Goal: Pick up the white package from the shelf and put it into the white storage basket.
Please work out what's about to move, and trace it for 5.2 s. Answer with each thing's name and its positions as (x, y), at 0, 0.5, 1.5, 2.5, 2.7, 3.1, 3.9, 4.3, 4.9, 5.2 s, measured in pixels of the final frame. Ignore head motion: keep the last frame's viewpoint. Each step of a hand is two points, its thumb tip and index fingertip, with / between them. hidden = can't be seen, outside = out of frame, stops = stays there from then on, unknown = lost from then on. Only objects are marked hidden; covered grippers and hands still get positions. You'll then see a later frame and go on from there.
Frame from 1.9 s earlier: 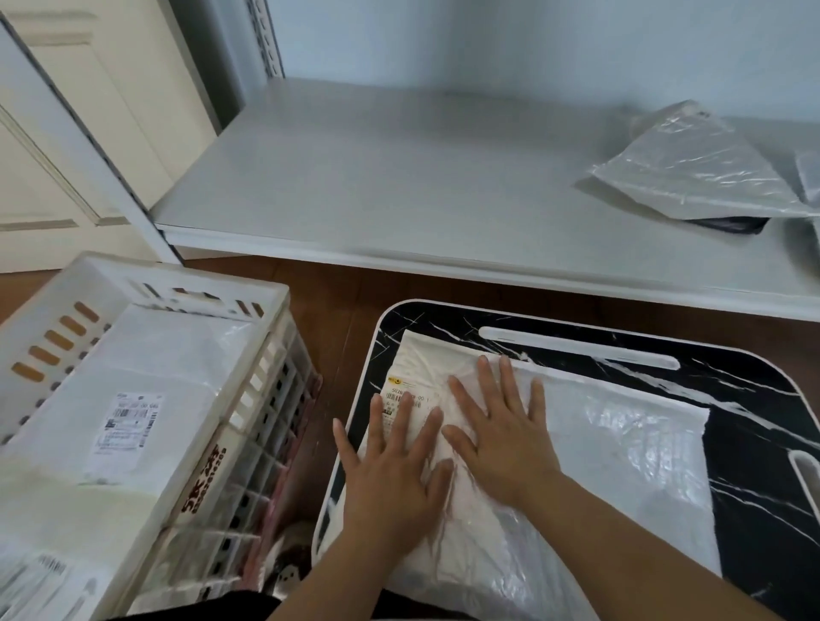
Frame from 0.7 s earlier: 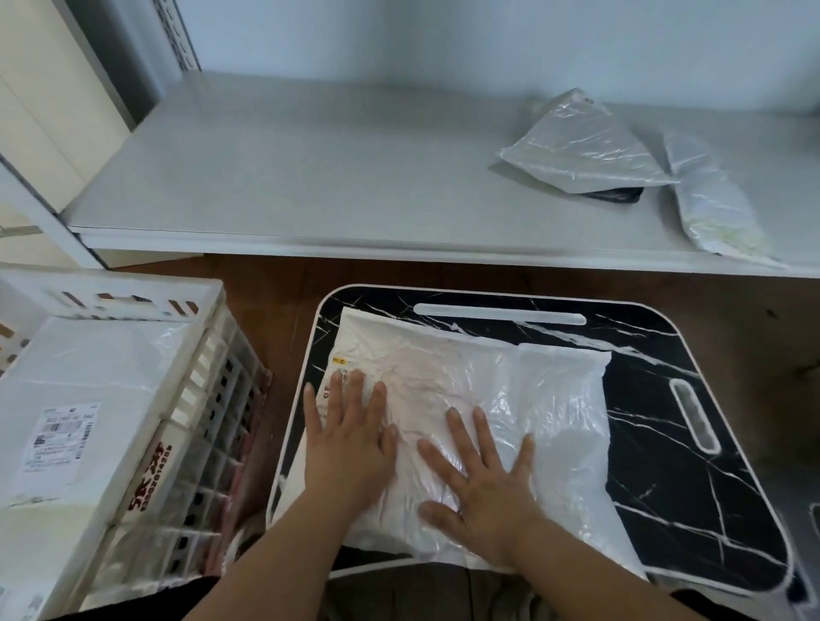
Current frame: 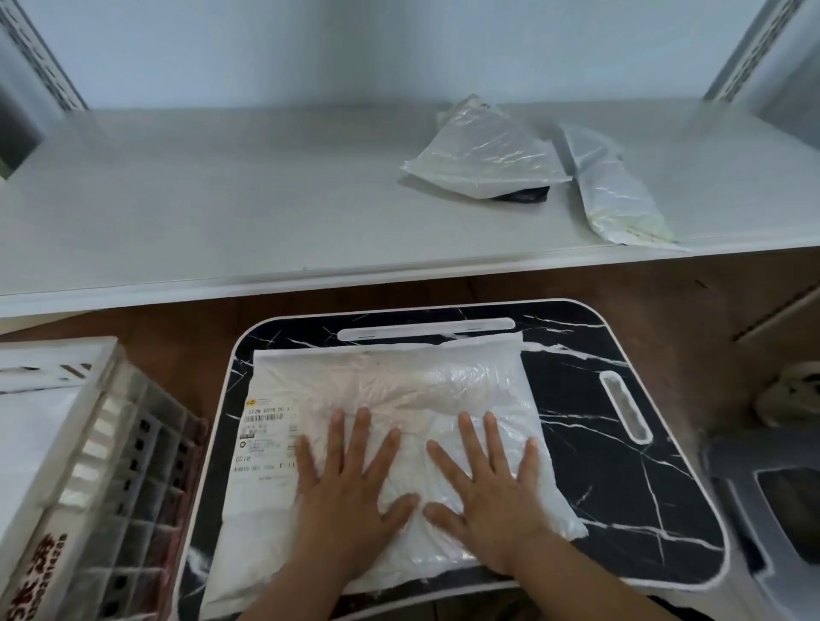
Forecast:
large white plastic mailer: (391, 461) (373, 436) (379, 440) (385, 439) (388, 436) (381, 427) (379, 422) (384, 426) (389, 433) (388, 431)
left hand: (410, 497)/(386, 443) (404, 400)/(385, 353) (394, 417)/(378, 366) (314, 443)/(303, 405) (307, 447)/(304, 413) (305, 403)/(304, 372) (307, 407)/(306, 367) (349, 425)/(341, 381) (374, 470)/(365, 425) (368, 463)/(358, 412)
right hand: (429, 500)/(445, 454) (403, 400)/(416, 346) (418, 496)/(426, 432) (316, 445)/(332, 395) (317, 451)/(329, 407) (294, 405)/(309, 357) (383, 431)/(401, 371) (373, 448)/(387, 391) (370, 494)/(385, 432) (404, 451)/(435, 392)

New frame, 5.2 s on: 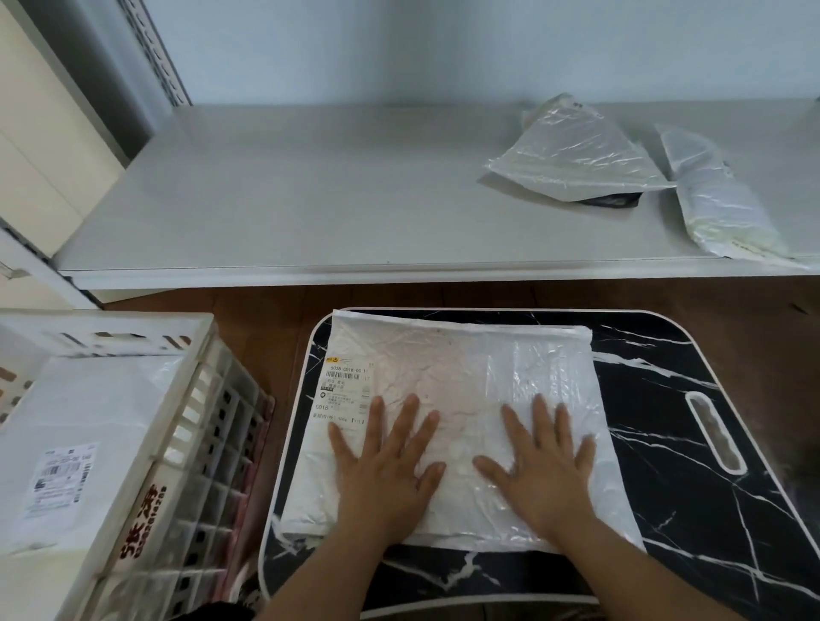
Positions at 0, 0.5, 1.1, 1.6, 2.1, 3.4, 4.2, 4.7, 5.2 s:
large white plastic mailer: (461, 429) (449, 446) (193, 398) outside outside outside hidden hidden (91, 452)
smaller white plastic mailer: (577, 154) (577, 154) (577, 154) (577, 154) (577, 154) (577, 154) (577, 154) (572, 152) (456, 250)
left hand: (442, 458)/(431, 407) (347, 402)/(330, 402) outside outside outside (61, 473)/(26, 455) (431, 248)/(415, 220) (453, 248)/(438, 237) (404, 296)/(394, 274)
right hand: (478, 451)/(509, 395) (554, 407)/(564, 413) (355, 323)/(368, 299) (74, 368)/(42, 345) (58, 505)/(41, 451) (69, 465)/(100, 424) (541, 252)/(544, 225) (605, 212)/(607, 192) (449, 359)/(469, 376)

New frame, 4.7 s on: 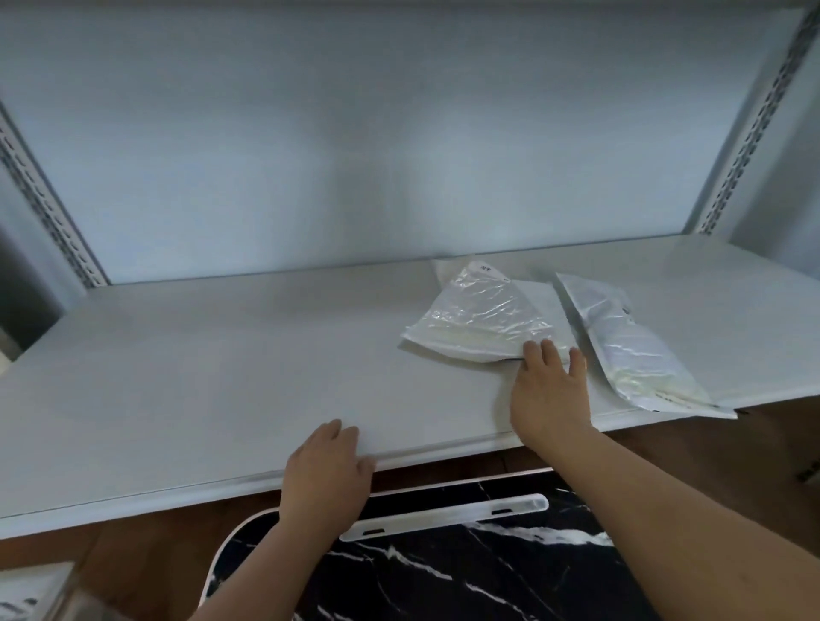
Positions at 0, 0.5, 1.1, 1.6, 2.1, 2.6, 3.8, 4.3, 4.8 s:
smaller white plastic mailer: (484, 316) (370, 453) outside outside outside stops
left hand: (373, 441)/(359, 423) (308, 532)/(298, 498) outside (228, 592)/(225, 596) outside/(371, 598) outside/(362, 600) outside/(366, 602) outside/(366, 606) outside/(366, 598)
right hand: (525, 381)/(524, 356) outside (491, 546)/(468, 554) (509, 512)/(504, 543) outside/(401, 580) outside/(391, 586) outside/(391, 589) outside/(391, 591) outside/(392, 601)

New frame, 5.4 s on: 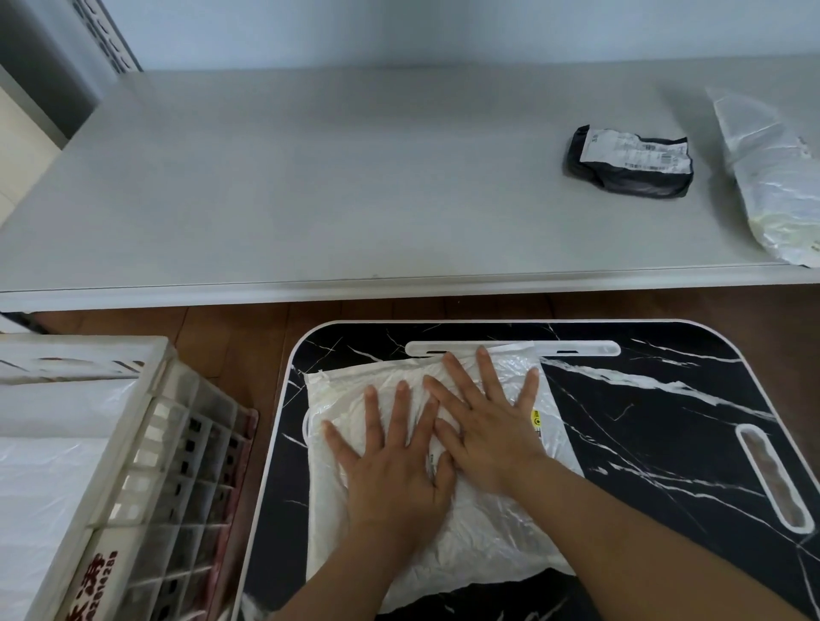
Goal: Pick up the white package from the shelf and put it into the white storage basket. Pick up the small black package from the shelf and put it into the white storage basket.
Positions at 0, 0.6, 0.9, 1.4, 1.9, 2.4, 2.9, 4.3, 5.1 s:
smaller white plastic mailer: (436, 471) (438, 450) (443, 453) (444, 451) (448, 450) (415, 425) (166, 323) (114, 458) (60, 440)
left hand: (445, 451)/(429, 406) (448, 476)/(427, 419) (444, 518)/(417, 453) (446, 589)/(415, 464) (420, 537)/(368, 428) (250, 489)/(260, 470) outside (114, 496)/(76, 455) (208, 345)/(194, 302)
right hand: (436, 419)/(428, 370) (457, 528)/(453, 455) (439, 564)/(454, 457) (462, 601)/(468, 471) (511, 493)/(545, 456) (485, 467)/(485, 462) (74, 387)/(84, 373) (17, 551)/(50, 469) (360, 384)/(387, 324)

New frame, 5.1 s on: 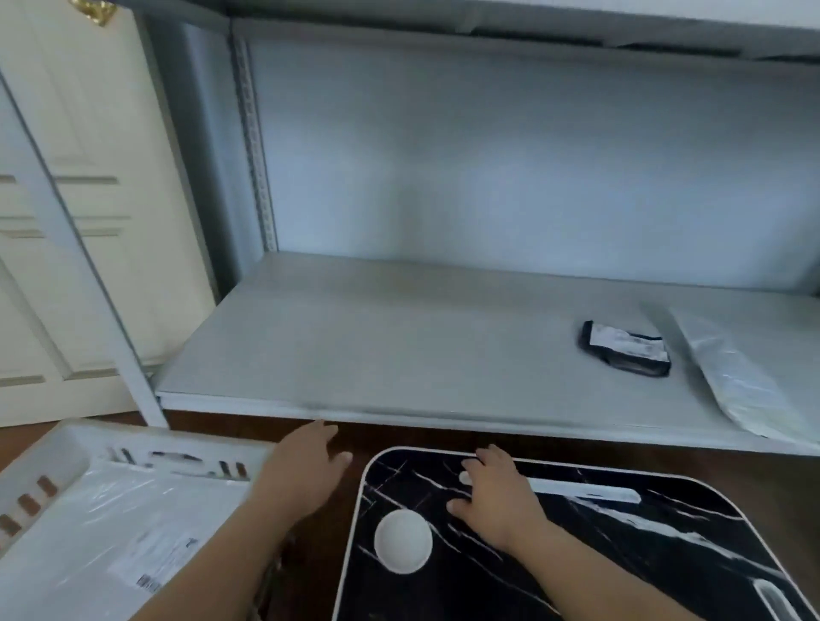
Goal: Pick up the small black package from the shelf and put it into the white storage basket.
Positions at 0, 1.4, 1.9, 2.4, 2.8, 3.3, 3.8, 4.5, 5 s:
small black package with white label: (627, 348) (613, 375) (517, 570) outside (539, 613) outside outside outside outside
left hand: (351, 446)/(335, 414) (557, 424)/(538, 397) (477, 531)/(491, 539) (454, 610)/(466, 612) (445, 595)/outside outside/(452, 578) outside/(476, 606) outside/(436, 559) (476, 614)/(468, 558)
right hand: (445, 494)/(461, 449) (590, 421)/(592, 403) (535, 570)/(529, 576) outside (584, 596)/outside outside/(551, 572) outside/(537, 610) outside/(484, 619) outside/(481, 606)

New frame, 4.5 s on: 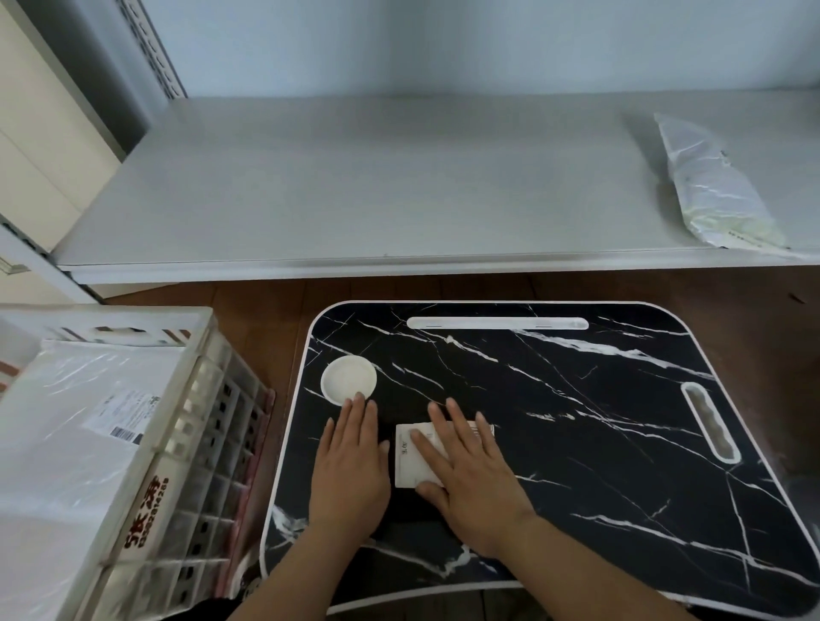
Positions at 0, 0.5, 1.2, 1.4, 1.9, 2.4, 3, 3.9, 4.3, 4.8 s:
small black package with white label: (423, 458) (426, 454) (455, 455) (487, 456) (435, 418) (411, 397) (430, 486) (424, 484) (428, 485) (429, 493)
left hand: (386, 439)/(373, 392) (407, 430)/(402, 389) (386, 444)/(399, 410) (393, 441)/(394, 370) (393, 392)/(401, 402) (419, 471)/(405, 449) (404, 519)/(377, 463) (436, 523)/(423, 437) (413, 535)/(386, 433) (426, 481)/(375, 444)
right hand: (420, 475)/(422, 434) (417, 471)/(418, 424) (455, 428)/(467, 438) (442, 405)/(469, 425) (506, 335)/(486, 395) (442, 462)/(442, 457) (471, 490)/(490, 456) (419, 536)/(419, 426) (443, 527)/(456, 426) (435, 473)/(441, 475)

